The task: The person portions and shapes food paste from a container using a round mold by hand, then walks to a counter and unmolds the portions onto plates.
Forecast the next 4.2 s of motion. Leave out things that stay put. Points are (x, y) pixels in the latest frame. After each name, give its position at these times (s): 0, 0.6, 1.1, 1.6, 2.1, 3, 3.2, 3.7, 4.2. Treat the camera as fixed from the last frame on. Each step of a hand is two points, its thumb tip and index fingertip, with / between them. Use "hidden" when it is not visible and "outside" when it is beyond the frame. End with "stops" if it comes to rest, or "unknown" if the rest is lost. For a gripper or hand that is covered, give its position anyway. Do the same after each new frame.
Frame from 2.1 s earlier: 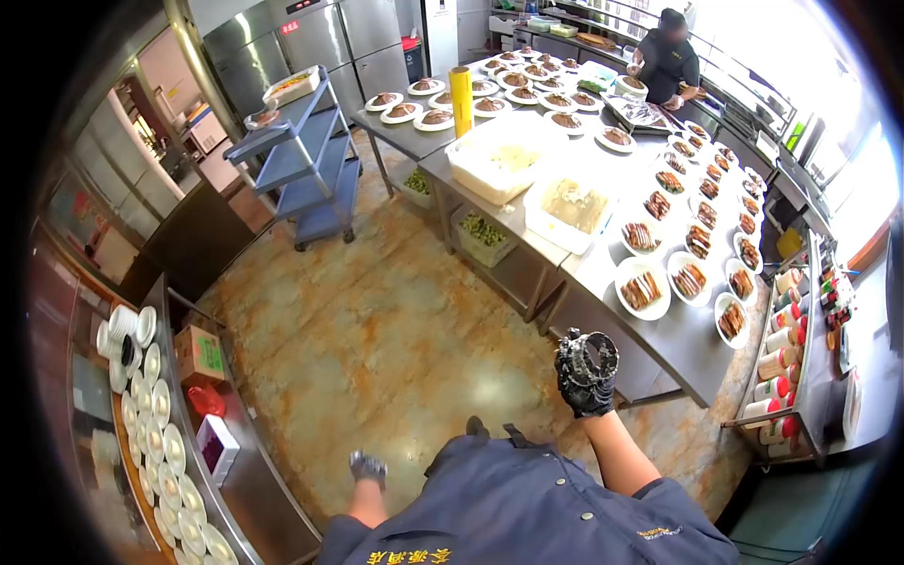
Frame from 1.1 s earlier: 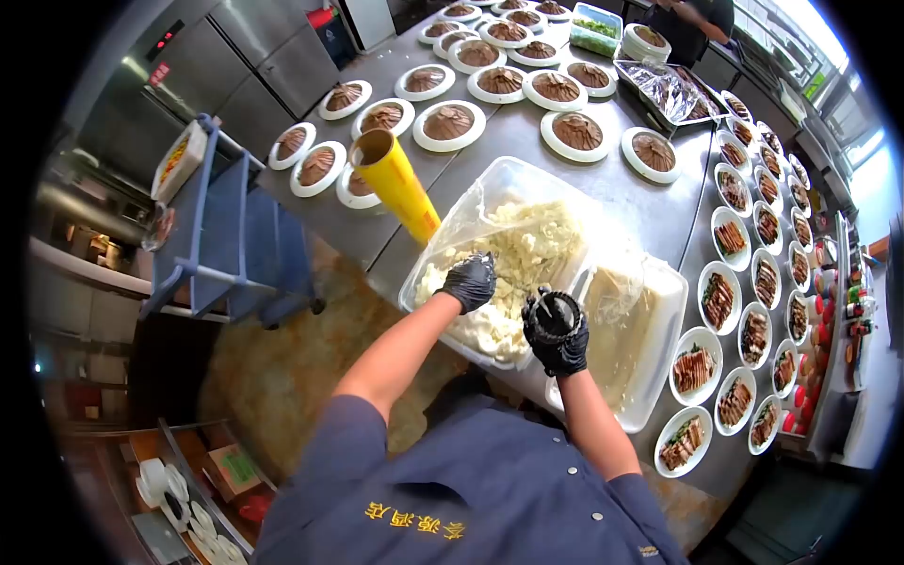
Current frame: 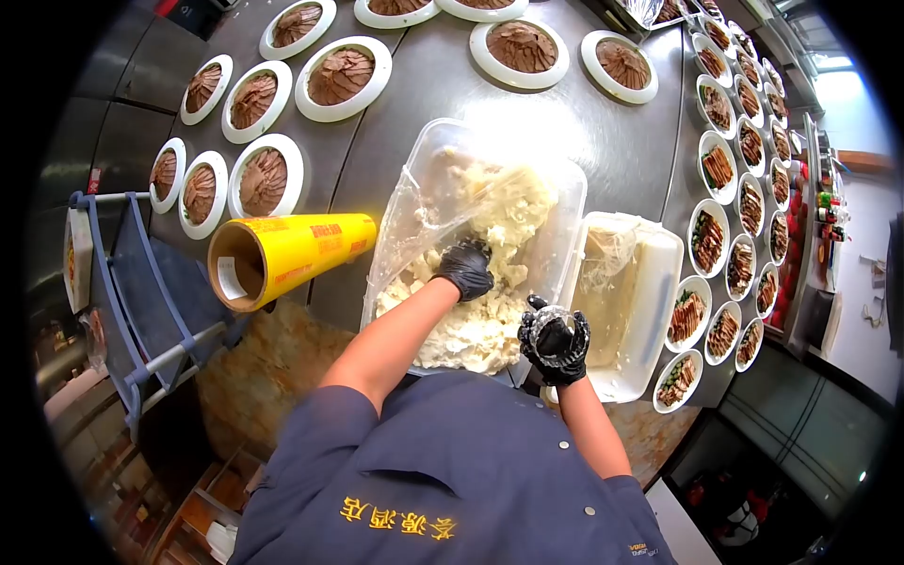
round metal ring mold: (554, 333) (553, 335) (554, 337) (540, 327) (481, 327) (507, 318) (507, 321) (494, 329) (502, 318)
portion of white food paste: hidden hidden hidden (472, 284) (469, 290) (501, 300) (494, 318) (489, 319) (495, 313)
left hand: (486, 272)/(485, 252) (444, 246)/(428, 232) (490, 300)/(509, 300) (470, 289)/(479, 277) (464, 285)/(481, 266) (479, 327)/(493, 305) (477, 329)/(487, 321) (482, 318)/(501, 273) (493, 299)/(493, 252)
right hand: (584, 310)/(533, 298) (583, 316)/(536, 301) (588, 319)/(541, 300) (568, 319)/(549, 293) (478, 332)/(487, 281) (539, 291)/(505, 274) (510, 304)/(502, 281) (514, 296)/(488, 283) (523, 286)/(501, 286)

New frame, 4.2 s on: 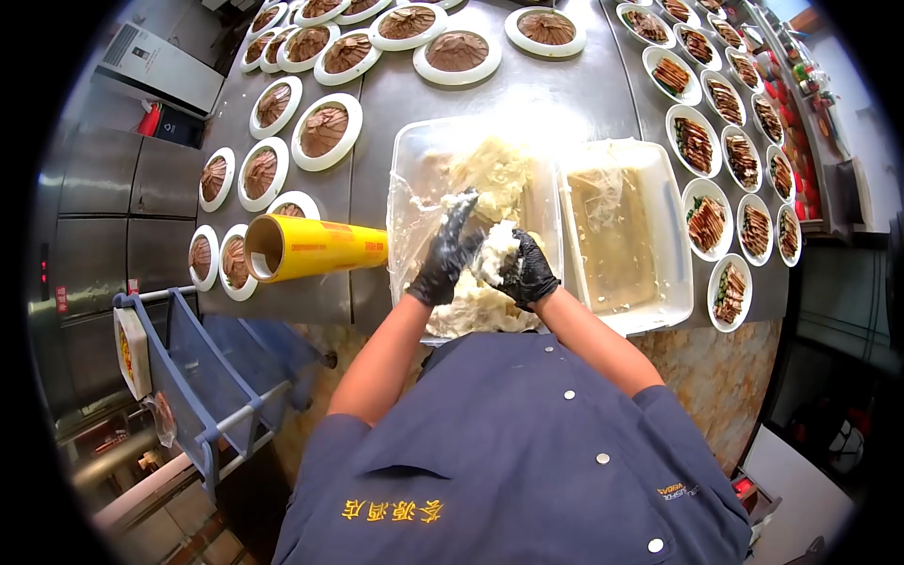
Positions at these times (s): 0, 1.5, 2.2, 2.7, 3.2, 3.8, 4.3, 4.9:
round metal ring mold: (507, 260) (511, 246) (510, 256) (530, 254) (549, 253) (502, 253) (500, 253) (529, 253)
portion of white food paste: (496, 253) (505, 239) (506, 248) (526, 246) (545, 243) (492, 248) (496, 257) (526, 246)
left hand: (482, 234)/(472, 200) (511, 244)/(507, 217) (512, 239)/(518, 211) (467, 240)/(469, 223) (495, 272)/(495, 261) (471, 238)/(464, 207) (485, 219)/(483, 212) (465, 230)/(468, 216)
right hand: (515, 225)/(495, 231) (497, 249)/(494, 224) (487, 265)/(489, 235) (536, 236)/(520, 225) (581, 236)/(548, 227) (517, 220)/(489, 222) (504, 232)/(490, 223) (549, 223)/(521, 219)

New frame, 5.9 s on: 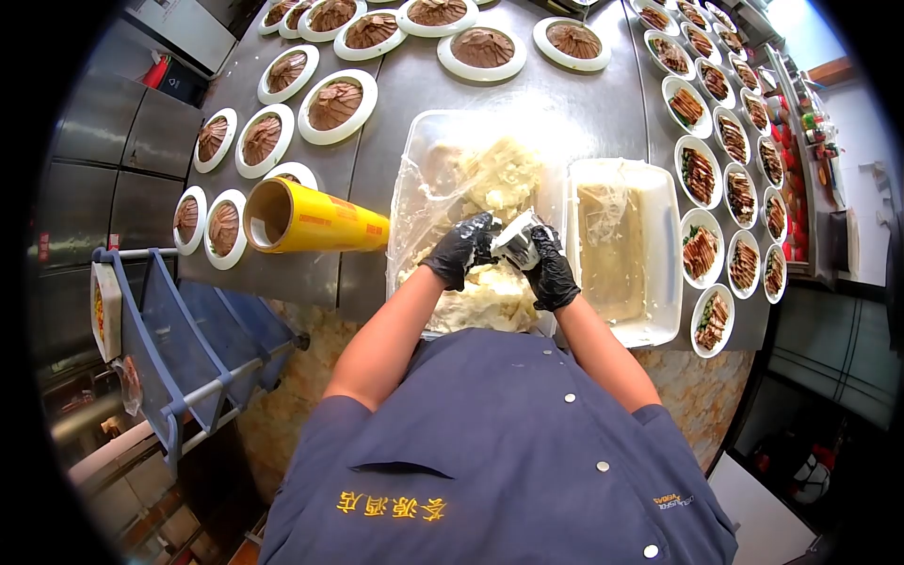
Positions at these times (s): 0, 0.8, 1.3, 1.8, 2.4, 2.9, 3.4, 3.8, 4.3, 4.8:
round metal ring mold: (518, 240) (519, 255) (514, 263) (521, 244) (509, 265) (512, 245) (507, 241) (505, 258) (532, 257) (516, 264)
portion of white food paste: (511, 230) (519, 254) (511, 263) (516, 242) (504, 270) (503, 246) (511, 241) (488, 260) (530, 257) (511, 264)
left hand: (490, 230)/(501, 221) (501, 231)/(507, 207) (506, 203)/(506, 185) (516, 230)/(516, 214) (506, 225)/(506, 205) (508, 278)/(511, 229) (499, 246)/(502, 223) (490, 223)/(493, 205) (499, 248)/(499, 219) (489, 197)/(485, 185)
right hand: (538, 228)/(528, 217) (527, 234)/(505, 224) (508, 271)/(505, 236) (524, 229)/(509, 214) (511, 240)/(498, 233) (515, 241)/(510, 221) (499, 255)/(532, 201) (502, 272)/(503, 229) (523, 255)/(519, 229) (530, 249)/(512, 232)

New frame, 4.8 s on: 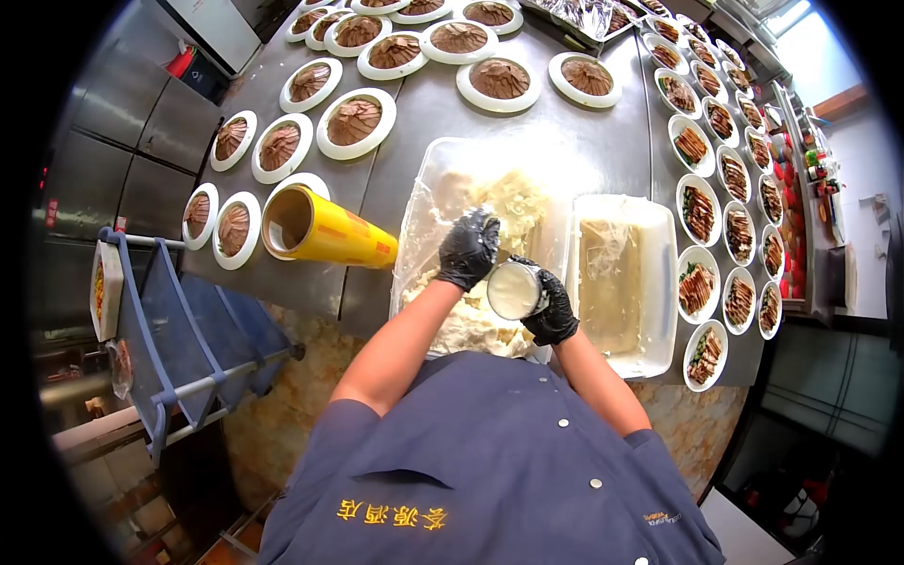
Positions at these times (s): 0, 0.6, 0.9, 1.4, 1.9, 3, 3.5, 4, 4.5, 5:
round metal ring mold: (517, 291) (523, 278) (498, 266) (522, 278) (518, 267) (543, 285) (543, 287) (543, 289) (640, 415) (656, 555)
portion of white food paste: (513, 291) (516, 277) (497, 261) (523, 275) (517, 262) (542, 278) (542, 280) (542, 283) (641, 412) (657, 554)
left hand: (496, 226)/(493, 214) (497, 258)/(501, 235) (478, 234)/(505, 237) (510, 252)/(505, 230) (511, 250)/(509, 232) (488, 270)/(489, 245) (557, 288)/(565, 239) (505, 217)/(532, 211) (656, 326)/(652, 344) (682, 563)/(685, 558)
right hand: (531, 278)/(515, 260) (531, 266)/(520, 257) (549, 247)/(538, 239) (518, 271)/(512, 251) (534, 248)/(514, 239) (569, 271)/(538, 254) (552, 266)/(526, 248) (537, 285)/(530, 264) (631, 408)/(645, 388) (659, 558)/(671, 544)

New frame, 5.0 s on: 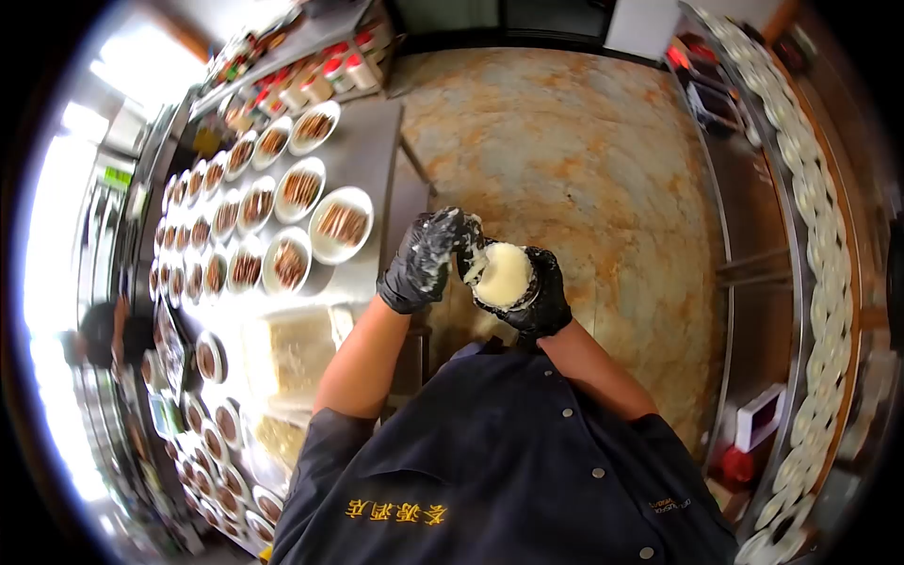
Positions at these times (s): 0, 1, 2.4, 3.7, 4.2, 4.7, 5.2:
round metal ring mold: (503, 277) (721, 75) (747, 40) (739, 26) stops
portion of white food paste: (501, 275) (714, 85) (746, 44) (739, 29) stops
left hand: (470, 253)/(478, 233) (719, 60)/(724, 51) (692, 7)/(692, 11) (648, 2)/(646, 6) stops
right hand: (506, 272)/(485, 249) (727, 73)/(711, 65) (755, 43)/(749, 41) (737, 26)/(741, 25) stops

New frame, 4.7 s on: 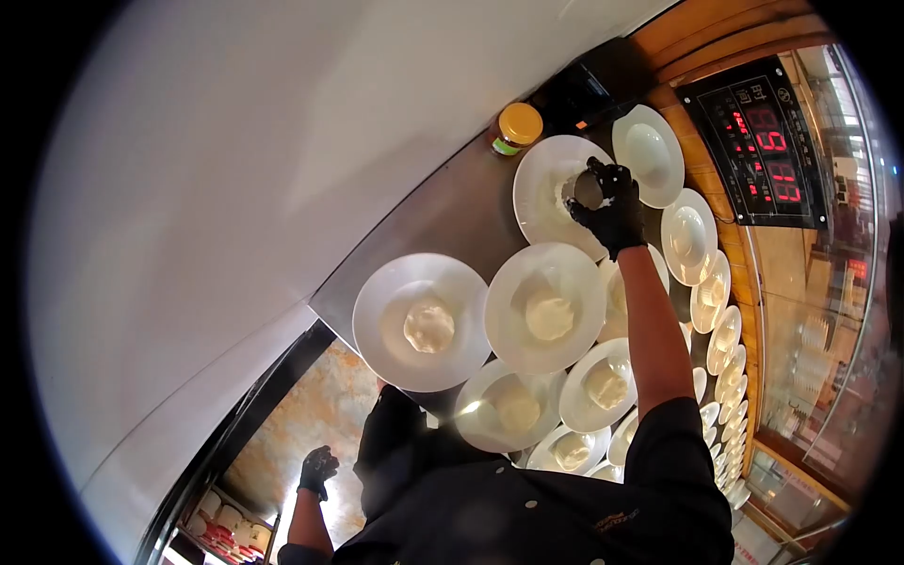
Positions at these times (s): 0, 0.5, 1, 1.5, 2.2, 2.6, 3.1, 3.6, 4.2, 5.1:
round metal ring mold: (586, 191) (587, 190) (596, 184) (378, 474) outside outside outside outside outside outside
portion of white food paste: (583, 191) (581, 191) (568, 203) (568, 203) hidden hidden hidden hidden hidden hidden
left hand: (324, 455)/(326, 448) (317, 457)/(320, 451) (324, 478)/(323, 468) (317, 536)/(312, 520) outside outside outside outside outside outside
right hand: (572, 204)/(590, 162) (573, 204)/(593, 163) (581, 190)/(615, 154) (401, 467)/(336, 445) outside outside outside outside outside outside

